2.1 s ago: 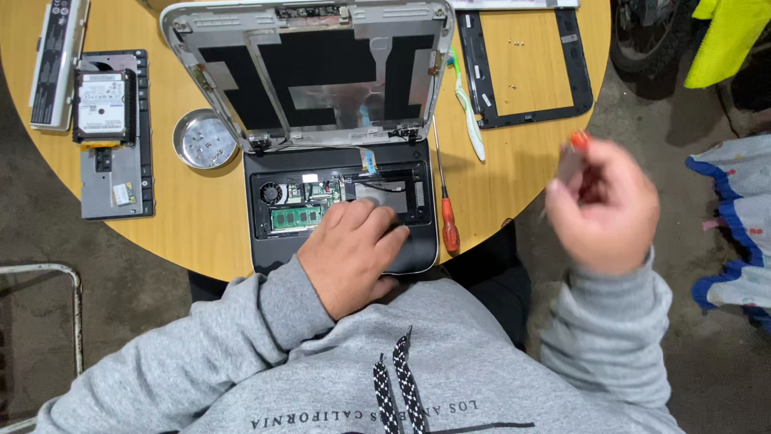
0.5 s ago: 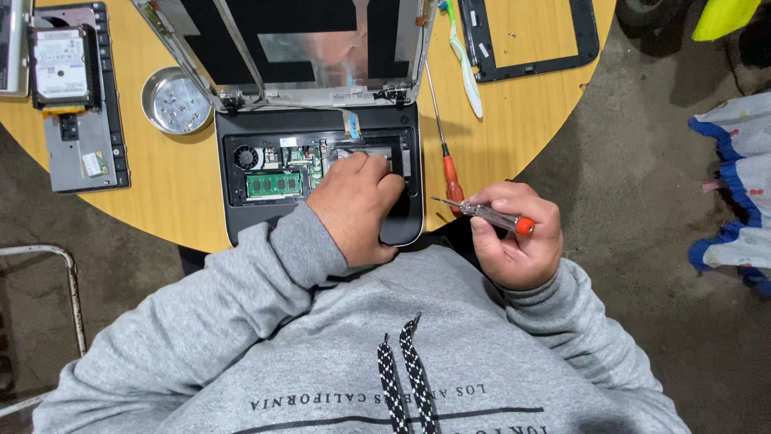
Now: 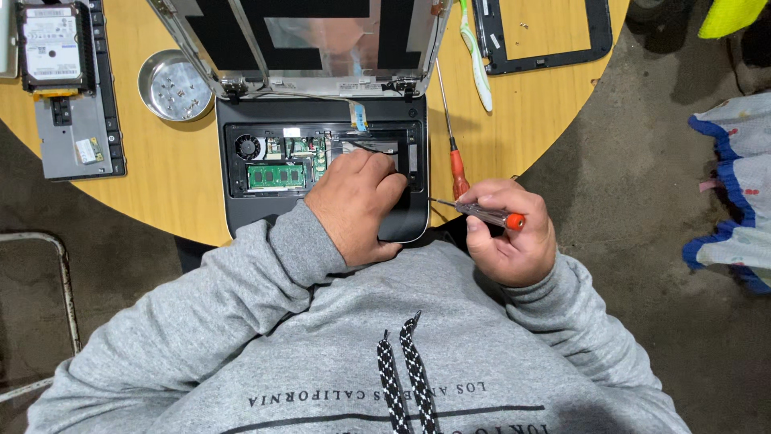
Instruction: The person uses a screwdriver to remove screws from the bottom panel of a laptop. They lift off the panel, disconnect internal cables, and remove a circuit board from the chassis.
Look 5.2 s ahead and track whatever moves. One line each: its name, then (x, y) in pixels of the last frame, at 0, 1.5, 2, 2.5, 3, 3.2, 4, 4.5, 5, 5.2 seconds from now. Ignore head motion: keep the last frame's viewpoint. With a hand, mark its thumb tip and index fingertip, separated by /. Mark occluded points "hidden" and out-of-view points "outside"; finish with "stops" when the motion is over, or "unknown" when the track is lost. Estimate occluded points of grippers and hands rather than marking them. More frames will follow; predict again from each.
clear tester screwdriver with orange cap: (482, 213) (444, 195) (433, 199) (470, 214) (487, 175) (481, 178) (476, 163) (485, 162) (478, 162) (492, 158)
right hand: (464, 216)/(482, 204) (469, 192)/(462, 196) (466, 211)/(464, 213) (450, 222)/(442, 209) (459, 175)/(466, 164) (456, 178)/(459, 171) (448, 169)/(449, 158) (459, 162)/(462, 153) (456, 162)/(459, 155) (464, 156)/(468, 149)

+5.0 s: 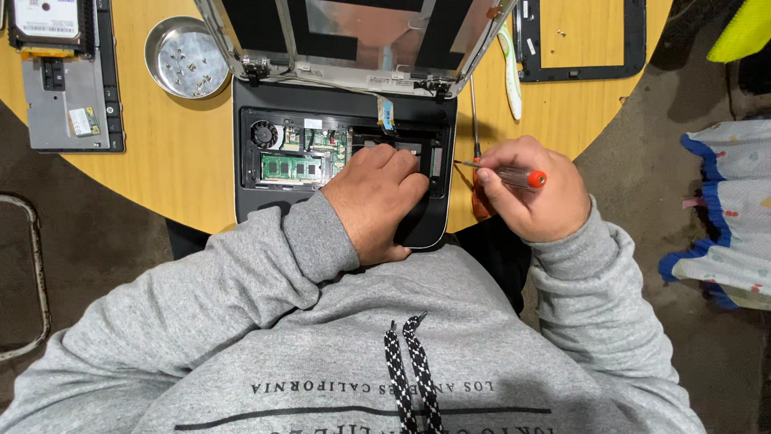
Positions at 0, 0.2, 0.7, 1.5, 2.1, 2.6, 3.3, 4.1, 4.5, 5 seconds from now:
clear tester screwdriver with orange cap: (506, 174) (523, 172) (513, 172) (526, 147) (520, 168) (479, 198) (569, 174) (518, 154) (508, 135) (499, 129)
left hand: (402, 250)/(415, 189) (402, 252)/(415, 191) (402, 250)/(416, 188) (414, 209)/(415, 194) (395, 242)/(420, 189) (401, 249)/(423, 190) (397, 251)/(420, 196) (394, 253)/(419, 193) stops
right hand: (483, 171)/(486, 164) (493, 167)/(498, 159) (487, 167)/(494, 162) (508, 148)/(508, 142) (489, 177)/(503, 164) (472, 208)/(461, 199) (558, 187)/(545, 162) (488, 151)/(517, 145) (481, 134)/(501, 127) (472, 136)/(483, 128)

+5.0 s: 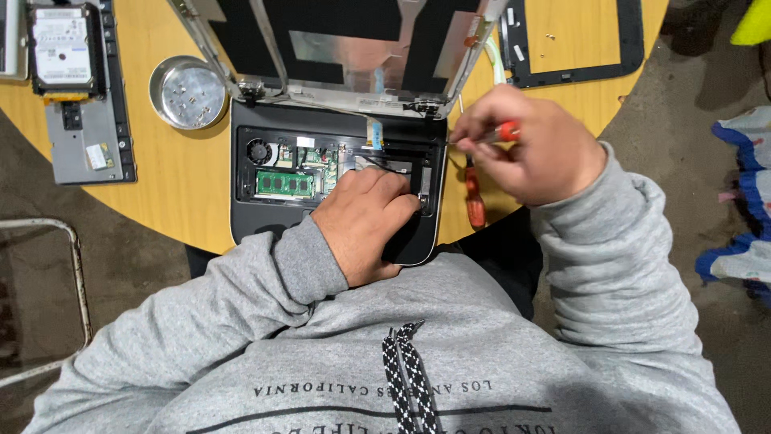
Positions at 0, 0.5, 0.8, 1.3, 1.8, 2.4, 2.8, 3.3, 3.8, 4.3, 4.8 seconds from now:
clear tester screwdriver with orange cap: (487, 136) (516, 136) (513, 144) (510, 132) (507, 142) (515, 139) (530, 147) (512, 192) (500, 195) (497, 171) (510, 187)
left hand: (391, 267)/(414, 206) (392, 258)/(410, 207) (393, 257)/(412, 206) (396, 141)/(401, 125) (421, 132)/(424, 122) (424, 126)/(420, 137) (405, 131)/(415, 120) (413, 135)/(414, 128) (434, 159)/(419, 132) (422, 144)/(417, 143) (435, 161)/(421, 135)
right hand: (460, 145)/(470, 137) (500, 143)/(522, 133) (491, 153)/(512, 142) (483, 126)/(502, 121) (482, 134)/(502, 134) (494, 132)/(512, 132) (517, 136)/(532, 134) (491, 192)/(511, 182) (479, 195)/(498, 183) (479, 166)/(496, 161) (482, 190)/(502, 183)

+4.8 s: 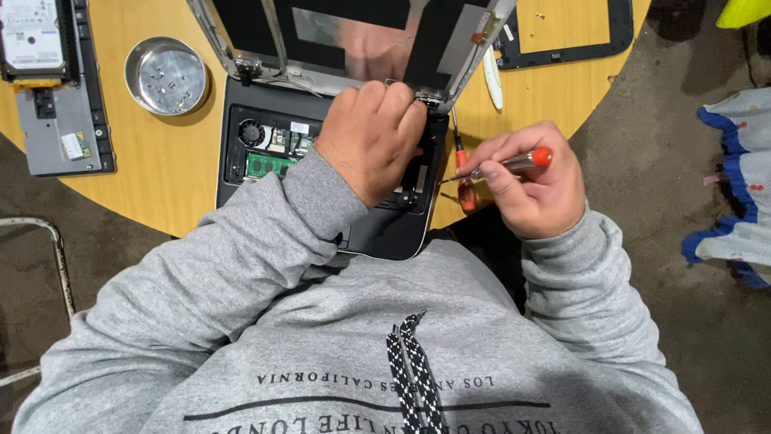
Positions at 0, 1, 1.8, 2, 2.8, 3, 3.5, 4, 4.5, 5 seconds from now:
clear tester screwdriver with orange cap: (504, 166) (497, 184) (507, 178) (504, 175) (492, 218) (504, 216) (493, 156) (459, 134) stops
long orange-handled screwdriver: (459, 149) (459, 149) (459, 149) (459, 149) (459, 149) (459, 149) (459, 149) (459, 149) (438, 170) (553, 160)
left hand: (427, 145)/(411, 118) (416, 129)/(410, 119) (424, 140)/(411, 119) (425, 139)/(412, 119) (425, 143)/(412, 119) (428, 143)/(412, 118) (421, 142)/(415, 109) (403, 113)/(404, 104) (408, 145)/(400, 107) (407, 190)/(409, 99)
right hand: (476, 171)/(495, 163) (468, 188)/(482, 177) (495, 173)/(507, 166) (489, 174)/(501, 164) (471, 223)/(485, 213) (471, 222)/(484, 212) (488, 183)/(490, 175) (441, 239)/(448, 188) (444, 219)/(431, 214) (585, 208)/(695, 219)

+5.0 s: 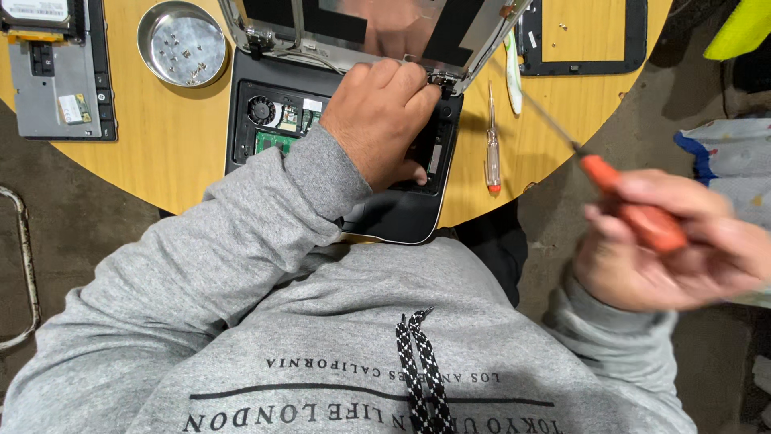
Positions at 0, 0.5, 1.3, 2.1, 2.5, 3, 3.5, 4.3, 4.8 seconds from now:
long orange-handled screwdriver: (593, 164) (541, 219) (525, 180) (505, 168) (515, 166) (522, 154) (525, 165) (534, 170) (517, 158)
left hand: (417, 185)/(430, 95) (434, 195)/(429, 93) (434, 195)/(429, 91) (428, 167)/(432, 90) (429, 167)/(432, 90) (423, 170)/(433, 89) (442, 179)/(430, 90) (438, 182)/(429, 91) (446, 182)/(428, 92)
right hand: (605, 214)/(718, 230) (568, 265)/(661, 260) (563, 213)/(560, 200) (590, 202)/(526, 206) (553, 207)/(549, 181) (576, 164)/(508, 181) (569, 167)/(494, 199) (575, 174)/(496, 201) (581, 193)/(473, 152)

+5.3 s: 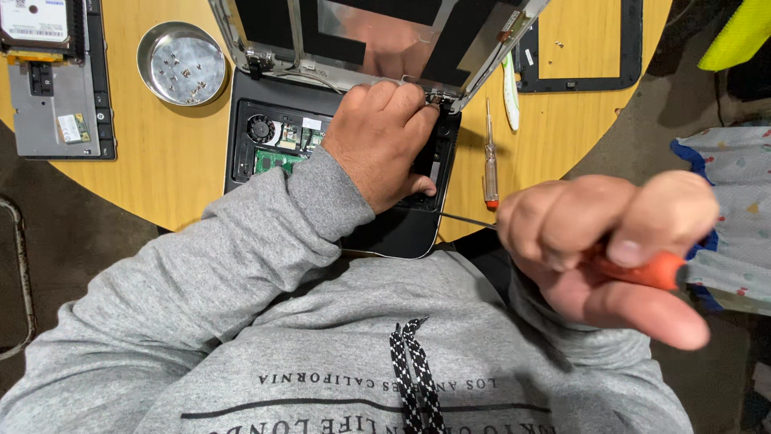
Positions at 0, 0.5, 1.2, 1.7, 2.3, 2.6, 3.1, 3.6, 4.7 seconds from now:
long orange-handled screwdriver: (584, 253) (523, 230) (506, 244) (521, 238) (520, 220) (518, 209) (540, 230) (517, 252) (528, 238)
right hand: (693, 333)/(629, 247) (622, 296)/(546, 219) (548, 266)/(495, 260) (568, 231)/(505, 246) (590, 280)/(580, 200) (606, 202)/(517, 193) (650, 272)/(570, 231) (603, 231)/(500, 262) (667, 266)/(567, 256)

